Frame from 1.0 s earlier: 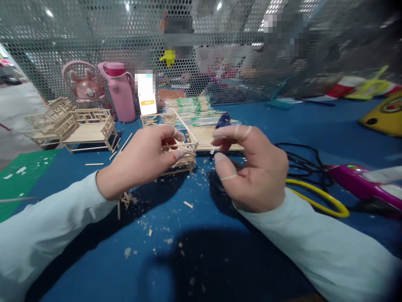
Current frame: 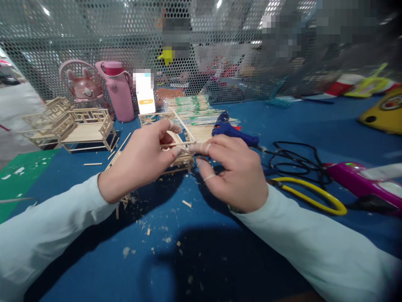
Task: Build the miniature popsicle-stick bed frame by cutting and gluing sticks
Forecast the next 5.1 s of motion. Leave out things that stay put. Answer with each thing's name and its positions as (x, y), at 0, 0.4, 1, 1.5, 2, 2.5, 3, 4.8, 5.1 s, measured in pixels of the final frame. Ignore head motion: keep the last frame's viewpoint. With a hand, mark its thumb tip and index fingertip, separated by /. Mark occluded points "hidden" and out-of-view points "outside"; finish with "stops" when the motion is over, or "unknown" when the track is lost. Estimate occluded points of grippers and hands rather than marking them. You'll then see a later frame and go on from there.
left hand: (178, 148)/(180, 134) (178, 150)/(181, 135) (180, 149)/(181, 132) (176, 147)/(178, 131) (175, 152)/(178, 127) (164, 128)/(166, 128) (167, 195)/(177, 192) (152, 195)/(159, 183) (127, 180)/(130, 161)
right hand: (202, 157)/(189, 153) (198, 159)/(184, 152) (196, 160)/(182, 151) (213, 157)/(191, 152) (270, 123)/(300, 84) (253, 111)/(252, 132) (214, 149)/(219, 103) unknown

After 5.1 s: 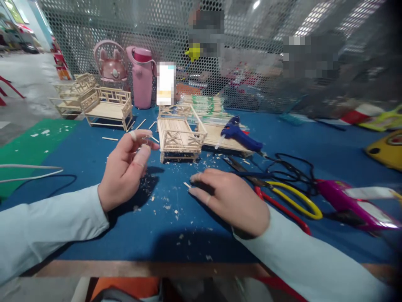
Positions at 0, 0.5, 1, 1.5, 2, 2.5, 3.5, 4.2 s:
short wooden stick piece: (187, 185) (206, 140) (203, 136) (201, 135) (205, 138) stops
left hand: (149, 152)/(154, 137) (165, 147)/(172, 123) (193, 145)/(207, 110) (196, 138)/(211, 103) (194, 134)/(206, 104) (198, 135)/(207, 108) (197, 136)/(208, 112) (199, 137)/(208, 115)
right hand: (193, 187)/(191, 187) (209, 141)/(209, 145) (209, 139)/(207, 144) (207, 136)/(207, 147) (211, 138)/(209, 139) (211, 137)/(209, 140) (209, 139)/(209, 129) (206, 138)/(210, 128)

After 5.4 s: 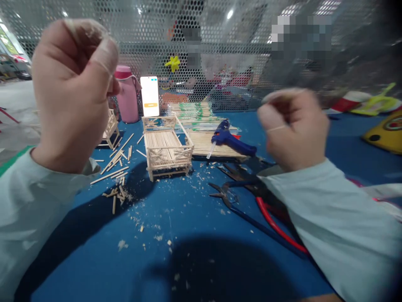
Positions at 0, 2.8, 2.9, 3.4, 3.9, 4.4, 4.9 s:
blue hot glue gun: (231, 139) (255, 126) (235, 128) (236, 132) (238, 138) stops
left hand: (119, 48)/(128, 50) (147, 181)/(149, 172) (147, 180)/(148, 171) (161, 156)/(163, 125) (168, 153)/(178, 132) (172, 151)/(178, 134) (172, 150)/(179, 134)
right hand: (254, 117)/(254, 111) (241, 134)/(241, 127) (230, 136)/(236, 124) (206, 147)/(202, 129) (197, 159)/(190, 140) (195, 155)/(189, 144) (192, 149)/(189, 146)

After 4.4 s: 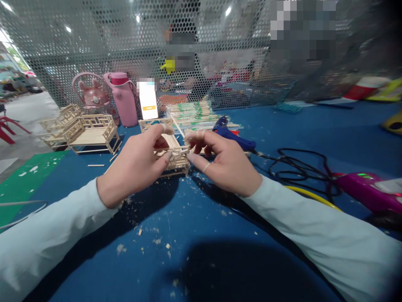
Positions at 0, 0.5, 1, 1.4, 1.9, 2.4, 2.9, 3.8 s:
left hand: (168, 152)/(173, 134) (167, 151)/(173, 134) (169, 152)/(173, 133) (162, 151)/(171, 128) (166, 154)/(174, 136) (168, 152)/(173, 136) (169, 151)/(173, 136) (107, 121)/(120, 131)
right hand: (191, 155)/(185, 144) (188, 149)/(185, 146) (189, 149)/(186, 146) (201, 152)/(193, 129) (234, 139)/(227, 126) (231, 138)/(216, 129) (220, 136)/(214, 127) (231, 143)/(227, 130)

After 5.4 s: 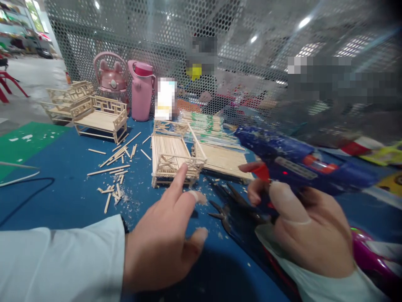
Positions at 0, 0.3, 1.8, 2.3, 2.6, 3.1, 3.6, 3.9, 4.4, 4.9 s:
blue hot glue gun: (301, 164) (285, 174) (262, 183) (261, 184) (271, 182) (298, 177) (277, 154) (243, 148) stops
left hand: (196, 231)/(202, 205) (196, 228)/(203, 203) (197, 233)/(203, 210) (197, 231)/(205, 210) (197, 231)/(204, 207) (198, 229)/(203, 204) (199, 232)/(203, 202) (200, 224)/(203, 195) stops
right hand: (267, 175)/(248, 180) (272, 190)/(242, 178) (255, 197)/(240, 199) (252, 197)/(231, 186) unknown

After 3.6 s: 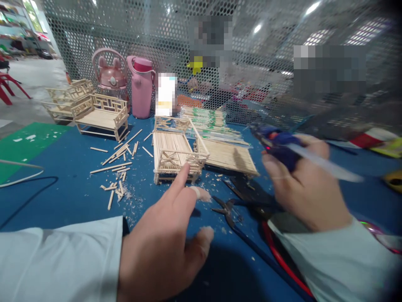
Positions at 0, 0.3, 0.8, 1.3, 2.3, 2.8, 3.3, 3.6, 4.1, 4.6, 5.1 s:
blue hot glue gun: (283, 148) (248, 143) stops
left hand: (202, 229)/(206, 199) (202, 221)/(205, 192) (200, 222)/(206, 191) (201, 221)/(206, 191) (175, 177)/(180, 157) (174, 177)/(179, 161) (175, 181)/(179, 154) (175, 181)/(178, 153) (158, 175)/(157, 144) (165, 184)/(164, 151) (164, 184)/(163, 150)
right hand: (262, 155)/(267, 146) (241, 156)/(245, 139) (202, 160)/(194, 145) (195, 157)/(191, 155) (193, 157)/(190, 156) (195, 158)/(192, 152) unknown

